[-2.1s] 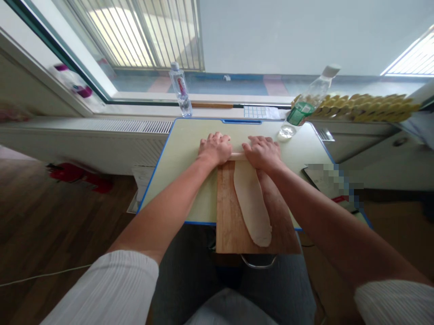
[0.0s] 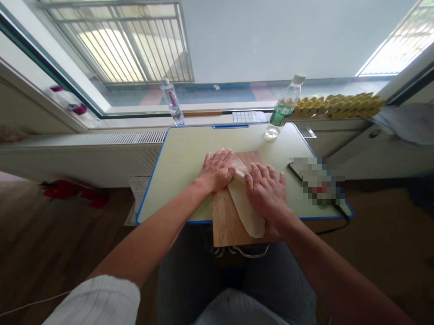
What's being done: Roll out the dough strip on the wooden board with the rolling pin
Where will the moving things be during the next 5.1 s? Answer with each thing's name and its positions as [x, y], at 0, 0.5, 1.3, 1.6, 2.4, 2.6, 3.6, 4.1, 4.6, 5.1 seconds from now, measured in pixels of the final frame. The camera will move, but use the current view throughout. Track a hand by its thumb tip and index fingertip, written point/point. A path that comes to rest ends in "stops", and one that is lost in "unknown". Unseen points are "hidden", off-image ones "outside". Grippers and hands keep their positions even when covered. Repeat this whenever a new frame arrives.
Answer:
light wooden rolling pin: [242, 176] [252, 171] [254, 157] [262, 161] [252, 164] [245, 174] [268, 151] [234, 186] [234, 186] [233, 181]
flat dough strip: [245, 197] [245, 197] [245, 197] [245, 195] [240, 190] [240, 192] [254, 191] [249, 191] stops
left hand: [234, 165]/[235, 153] [246, 153]/[250, 144] [231, 151]/[232, 147] [239, 163]/[236, 155] [217, 159]/[215, 159] [214, 164]/[214, 164] [215, 189]/[215, 190] [216, 177]/[216, 172] [216, 177]/[219, 167] [216, 165]/[220, 156]
right hand: [249, 174]/[252, 164] [259, 162]/[261, 155] [257, 169]/[258, 168] [266, 174]/[265, 173] [253, 181]/[257, 182] [252, 191]/[256, 183] [277, 167]/[278, 156] [251, 188]/[244, 184] [243, 172]/[241, 165] [239, 160]/[239, 155]

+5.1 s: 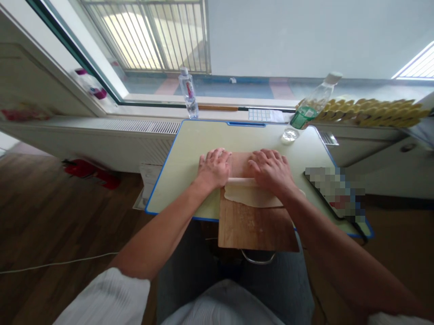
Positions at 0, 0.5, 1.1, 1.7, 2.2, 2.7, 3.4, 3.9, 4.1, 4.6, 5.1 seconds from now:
light wooden rolling pin: [243, 181] [243, 181] [243, 181] [243, 179] [243, 176] [241, 197] [247, 189] [245, 196] [246, 196] [245, 196] [244, 201]
left hand: [228, 164]/[233, 155] [228, 163]/[233, 155] [230, 163]/[234, 155] [230, 164]/[234, 153] [231, 163]/[234, 152] [233, 191]/[232, 173] [238, 164]/[237, 155] [240, 172]/[240, 159] [240, 172]/[240, 159] [240, 174]/[239, 161] [240, 181]/[241, 167]
right hand: [253, 162]/[252, 156] [252, 160]/[255, 150] [251, 161]/[256, 149] [251, 162]/[254, 150] [250, 163]/[254, 150] [251, 194]/[254, 179] [254, 173]/[260, 161] [253, 183]/[257, 166] [253, 184]/[257, 167] [252, 187]/[256, 169] [251, 191]/[254, 174]

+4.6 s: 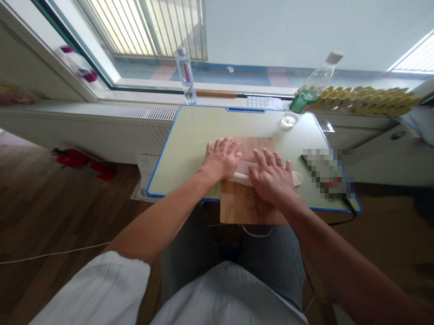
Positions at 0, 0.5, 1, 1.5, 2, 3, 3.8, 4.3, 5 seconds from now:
light wooden rolling pin: [245, 179] [243, 183] [240, 190] [244, 196] [272, 175] [256, 161] [269, 164] [269, 166] [252, 153]
flat dough strip: [260, 175] [260, 175] [260, 175] [260, 175] [265, 179] [241, 181] [253, 183] [255, 175] [252, 167]
left hand: [239, 157]/[239, 145] [240, 164]/[240, 151] [238, 173]/[238, 157] [216, 164]/[219, 161] [233, 174]/[231, 169] [227, 195]/[223, 188] [245, 193]/[242, 180] [258, 199]/[248, 169] [254, 171]/[245, 156]
right hand: [252, 169]/[256, 153] [250, 173]/[253, 157] [247, 183]/[251, 166] [259, 205]/[257, 196] [280, 187]/[280, 180] [264, 173]/[264, 168] [278, 177]/[276, 171] [278, 178]/[276, 172] [260, 163]/[259, 160]

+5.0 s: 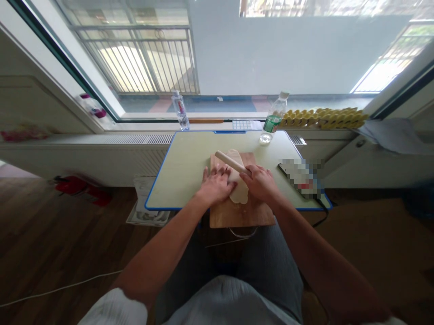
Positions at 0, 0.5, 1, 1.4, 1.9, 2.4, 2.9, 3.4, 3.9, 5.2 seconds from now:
light wooden rolling pin: [235, 165] [232, 188] [240, 186] [241, 182] [241, 186] [240, 187] [240, 192] [240, 197] [239, 180] [239, 179]
left hand: [238, 180]/[231, 168] [215, 175]/[214, 168] [227, 171]/[227, 163] [228, 164]/[227, 155] [229, 170]/[231, 158] [229, 174]/[229, 162] [230, 183]/[227, 169] [230, 192]/[225, 177] [229, 166]/[226, 157] [229, 156]/[226, 156]
right hand: [242, 173]/[243, 171] [244, 193]/[243, 186] [252, 171]/[252, 169] [248, 162]/[256, 155] [250, 169]/[255, 158] [251, 175]/[257, 164] [252, 183]/[258, 173] [253, 189]/[261, 179] [246, 165]/[252, 157] [244, 156]/[252, 159]

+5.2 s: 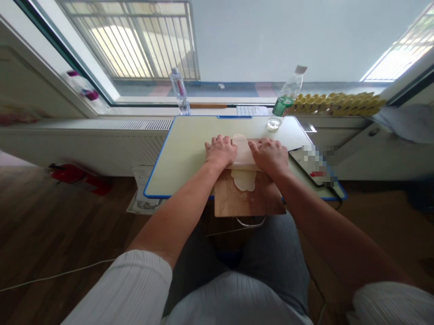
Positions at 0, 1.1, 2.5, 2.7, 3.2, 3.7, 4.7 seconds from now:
light wooden rolling pin: [245, 167] [243, 161] [244, 163] [243, 162] [242, 159] [243, 169] [241, 157]
left hand: [234, 142]/[230, 142] [236, 137]/[229, 137] [238, 144]/[232, 142] [237, 140]/[231, 138] [237, 135]/[229, 133] [239, 156]/[231, 146] [239, 134]/[230, 128]
right hand: [251, 142]/[259, 145] [250, 143]/[256, 141] [247, 147]/[259, 140] [245, 144]/[259, 137] [245, 138]/[259, 134] [253, 159]/[262, 150] [245, 136]/[256, 135]

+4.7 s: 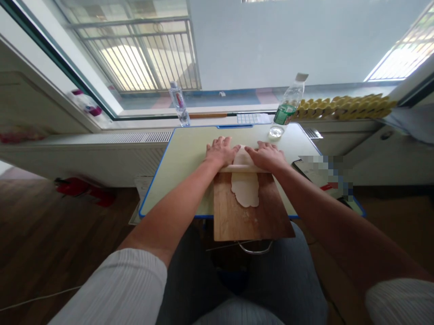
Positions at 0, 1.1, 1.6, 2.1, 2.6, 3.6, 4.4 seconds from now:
light wooden rolling pin: [243, 169] [242, 172] [241, 169] [243, 179] [247, 194] [244, 177] [245, 176]
left hand: [239, 145]/[230, 138] [234, 154]/[231, 147] [235, 147]/[229, 146] [236, 164]/[229, 155] [238, 188]/[228, 170] [238, 153]/[230, 145] [239, 152]/[232, 147]
right hand: [246, 147]/[257, 144] [245, 158]/[256, 151] [244, 151]/[258, 146] [249, 167]/[263, 156] [254, 191]/[269, 174] [252, 153]/[262, 148] [257, 153]/[262, 148]

